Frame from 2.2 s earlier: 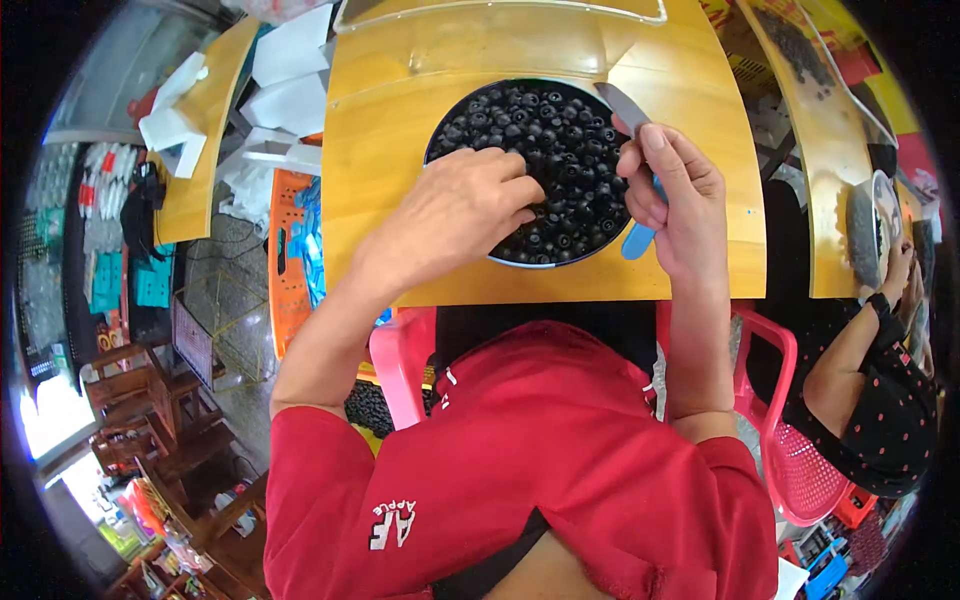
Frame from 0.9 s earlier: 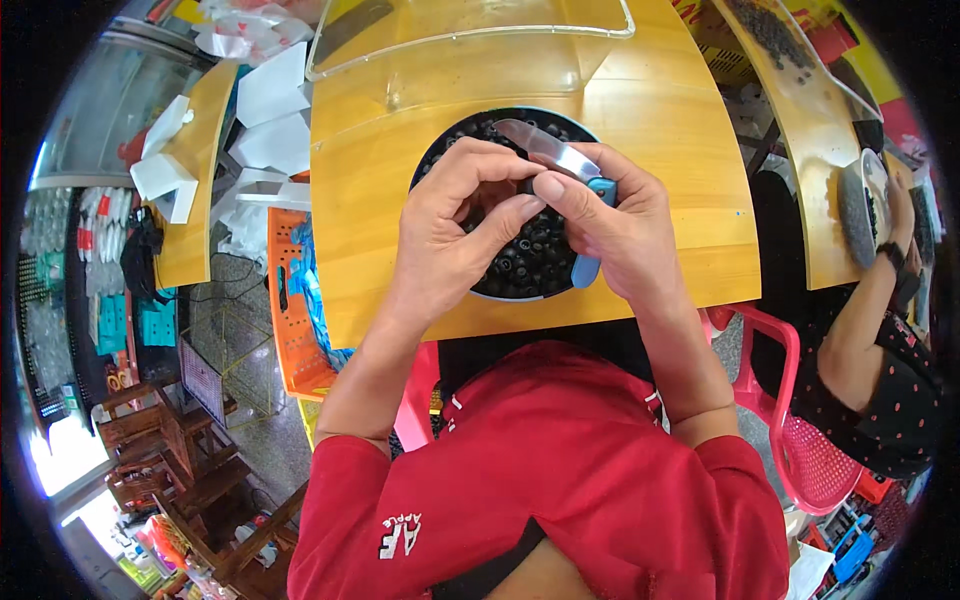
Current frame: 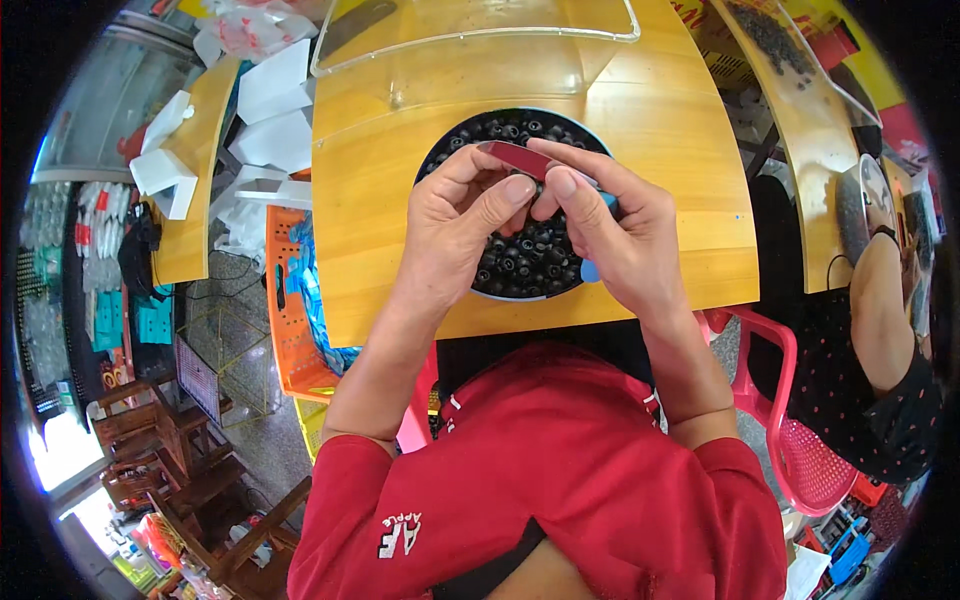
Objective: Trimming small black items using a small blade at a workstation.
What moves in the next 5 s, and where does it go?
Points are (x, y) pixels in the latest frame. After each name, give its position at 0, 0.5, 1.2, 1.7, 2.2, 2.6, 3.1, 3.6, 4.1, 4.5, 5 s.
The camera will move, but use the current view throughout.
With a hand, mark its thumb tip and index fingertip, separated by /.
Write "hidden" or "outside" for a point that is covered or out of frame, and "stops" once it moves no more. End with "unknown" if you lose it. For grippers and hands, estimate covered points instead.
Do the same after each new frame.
small knife with blue handle: (570, 183) (577, 175) (579, 178) (578, 167) (595, 170) (587, 168) (582, 166) (581, 162) (618, 147) (671, 155) (656, 163)
left hand: (523, 178)/(526, 163) (525, 189)/(527, 164) (524, 184)/(528, 160) (518, 190)/(522, 158) (532, 189)/(547, 165) (519, 194)/(534, 165) (520, 176)/(523, 146) (511, 182)/(519, 148) (503, 175)/(523, 164) (504, 197)/(512, 195) (554, 256)/(553, 232)
right hand: (559, 178)/(539, 143) (574, 171)/(546, 150) (575, 172)/(543, 151) (577, 164)/(548, 161) (555, 174)/(552, 148) (569, 170)/(551, 151) (577, 170)/(550, 144) (569, 166)/(544, 149) (588, 138)/(570, 128) (660, 138)/(635, 131) (640, 146)/(615, 140)

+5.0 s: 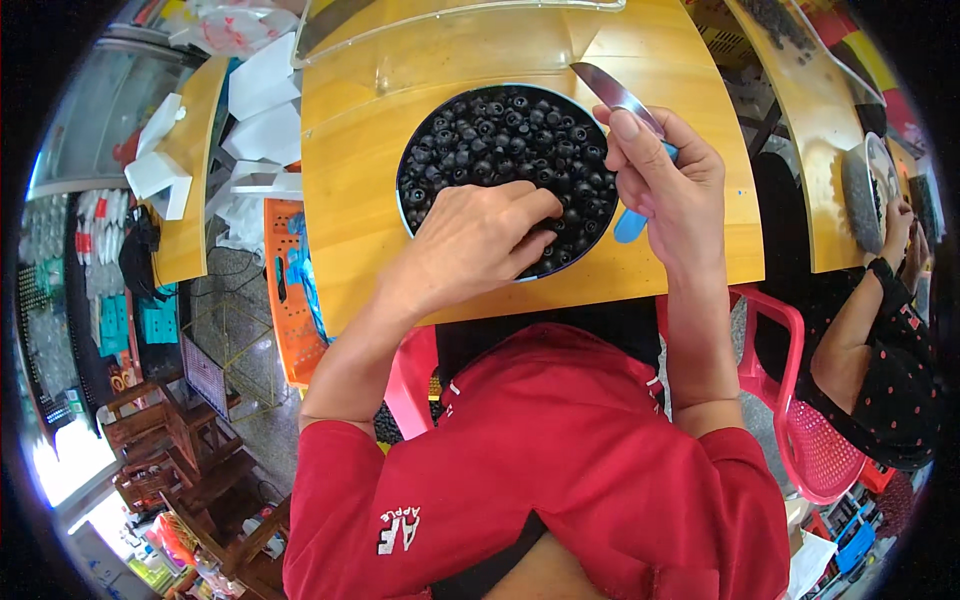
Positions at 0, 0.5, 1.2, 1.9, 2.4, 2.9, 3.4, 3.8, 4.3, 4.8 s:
small knife with blue handle: (648, 135) (599, 150) (593, 145) (666, 135) (606, 161) (589, 156) (586, 149) (589, 150) (572, 153) (573, 150)
small black berry: hidden hidden hidden hidden (548, 183) (541, 165) (532, 154) (533, 159) (522, 148) (523, 147)
left hand: (547, 236)/(545, 211) (538, 197)/(539, 161) (543, 192)/(548, 174) (550, 245)/(559, 236) (538, 198)/(547, 171) (548, 182)/(542, 153) (533, 168)/(531, 142) (532, 177)/(536, 148) (515, 156)/(519, 134) (517, 157)/(516, 134)
right hand: (629, 117)/(604, 113) (567, 152)/(551, 141) (557, 145)/(547, 129) (651, 120)/(628, 106) (575, 160)/(562, 141) (563, 154)/(550, 132) stops

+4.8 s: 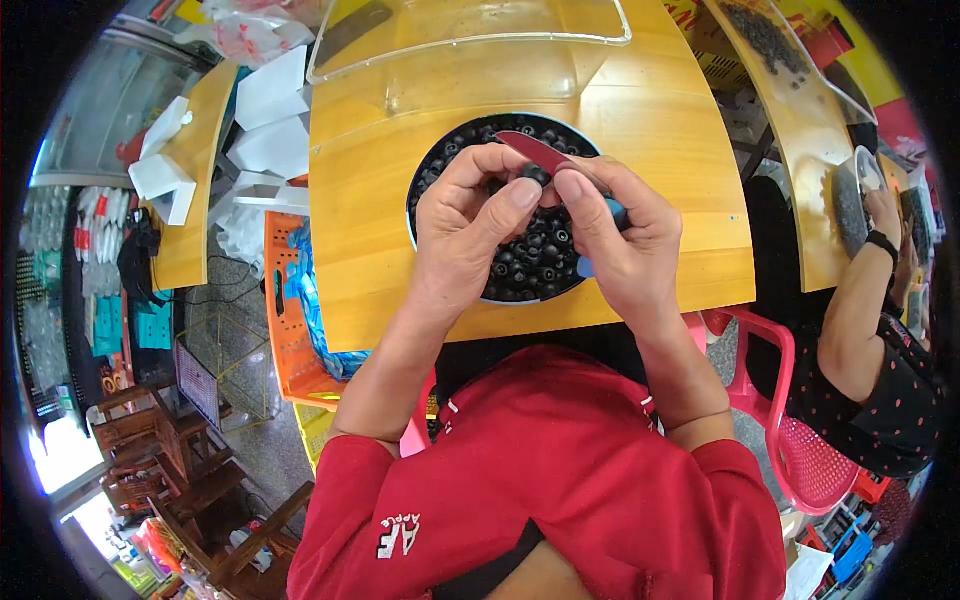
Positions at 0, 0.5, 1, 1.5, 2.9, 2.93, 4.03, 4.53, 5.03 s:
small knife with blue handle: (579, 180) (586, 177) (586, 173) (579, 183) (557, 167) (557, 166) (682, 169) (650, 192) (594, 187)
left hand: (527, 185)/(526, 163) (534, 194)/(535, 168) (519, 184)/(528, 161) (530, 185)/(526, 161) (508, 185)/(508, 160) (508, 184)/(508, 159) (523, 202)/(541, 199) (558, 241)/(558, 216) (541, 210)/(536, 173)
right hand: (568, 181)/(555, 162) (557, 174)/(547, 159) (582, 170)/(557, 161) (577, 180)/(555, 167) (553, 167)/(528, 168) (554, 166)/(528, 169) (673, 147)/(646, 140) (625, 179)/(608, 172) (567, 185)/(555, 167)

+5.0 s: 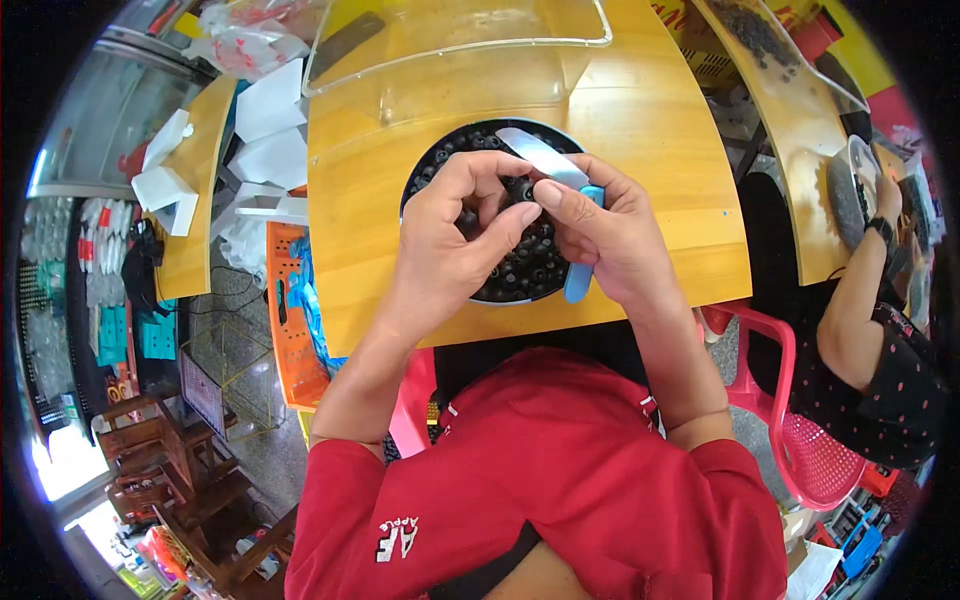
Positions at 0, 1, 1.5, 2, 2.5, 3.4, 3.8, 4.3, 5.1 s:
small knife with blue handle: (579, 186) (551, 185) (556, 178) (567, 190) (655, 154) (586, 181) (580, 180) (568, 180) (563, 175)
left hand: (528, 211)/(521, 175) (517, 203)/(515, 180) (517, 205)/(517, 182) (515, 200)/(517, 182) (434, 163)/(462, 167) (529, 206)/(514, 179) (528, 207)/(516, 177) (532, 216)/(533, 187) (515, 192)/(515, 174)
right hand: (551, 186)/(541, 169) (539, 174)/(526, 167) (542, 172)/(528, 167) (555, 184)/(534, 177) (656, 139)/(625, 130) (560, 174)/(544, 164) (560, 171)/(545, 165) (542, 174)/(526, 163) (537, 171)/(527, 157)

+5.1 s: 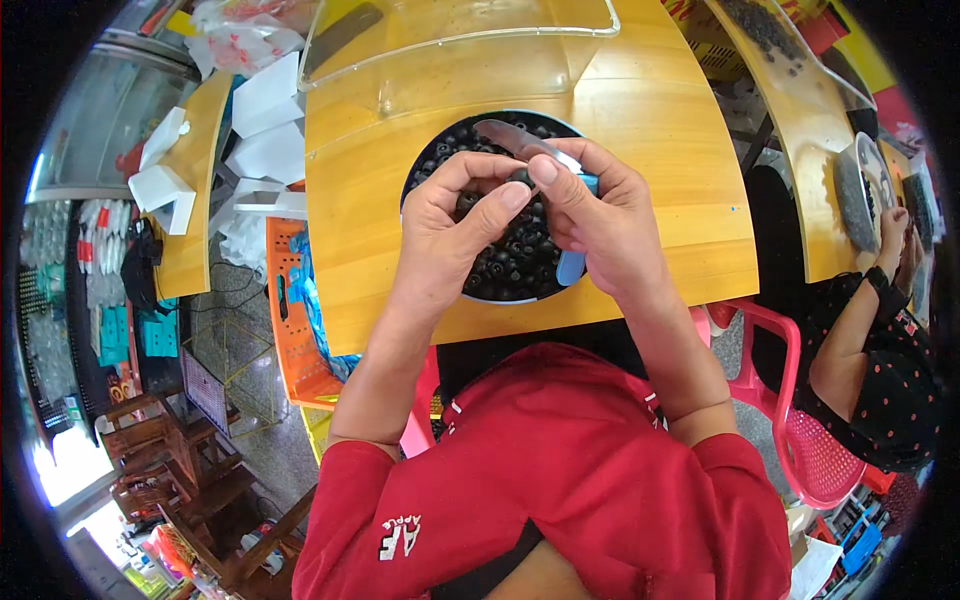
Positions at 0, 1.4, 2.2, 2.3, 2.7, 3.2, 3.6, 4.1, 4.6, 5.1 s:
small knife with blue handle: (570, 171) (562, 167) (682, 152) (674, 157) (659, 167) (648, 163) (646, 166) (600, 173) (580, 174) (578, 179)
left hand: (519, 189)/(519, 169) (498, 174)/(503, 156) (457, 163)/(489, 156) (557, 207)/(568, 191) (565, 219)/(570, 208) (562, 227)/(580, 206) (561, 213)/(570, 190) (529, 204)/(535, 174) (526, 191)/(540, 165) (514, 197)/(524, 164)
right hand: (542, 166)/(532, 152) (553, 168)/(527, 153) (695, 131)/(657, 110) (686, 135)/(647, 118) (665, 142)/(627, 130) (650, 137)/(615, 129) (635, 147)/(608, 138) (561, 176)/(555, 154) (563, 168)/(547, 141) (550, 179)/(539, 144)

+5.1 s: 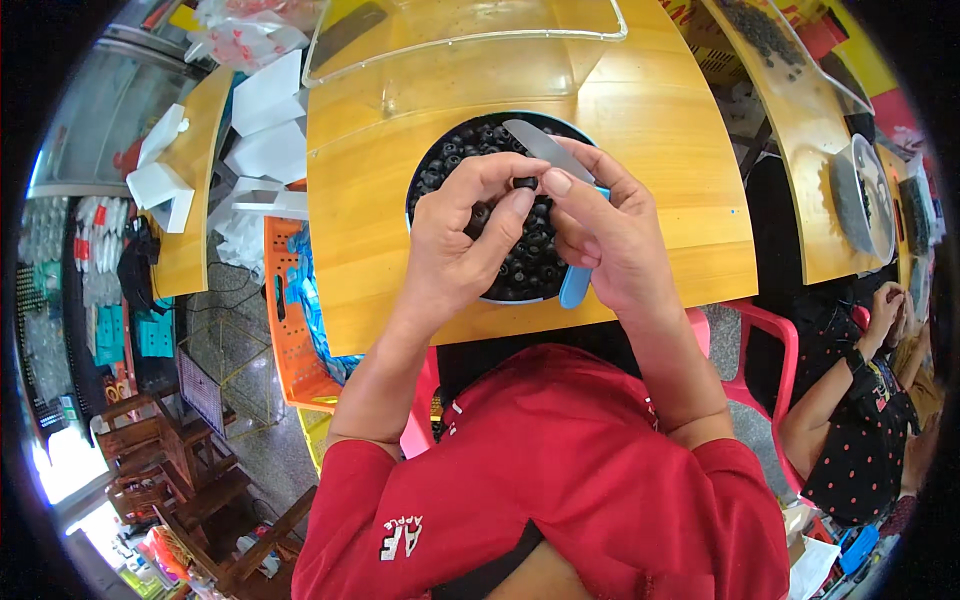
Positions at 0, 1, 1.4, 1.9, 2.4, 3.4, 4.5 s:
small knife with blue handle: (585, 180) (582, 176) (581, 176) (583, 174) (550, 230) (593, 149) (582, 150)
small black berry: hidden hidden hidden hidden hidden (547, 172) (525, 165)
left hand: (522, 197)/(533, 164) (521, 194)/(516, 153) (527, 184)/(527, 154) (539, 183)/(536, 162) (353, 171)/(382, 150) (500, 200)/(504, 159) (517, 173)/(525, 154)
right hand: (558, 179)/(546, 144) (547, 174)/(548, 125) (557, 174)/(558, 129) (582, 155)/(567, 130) (539, 233)/(540, 221) (556, 159)/(563, 143) (537, 154)/(545, 135)

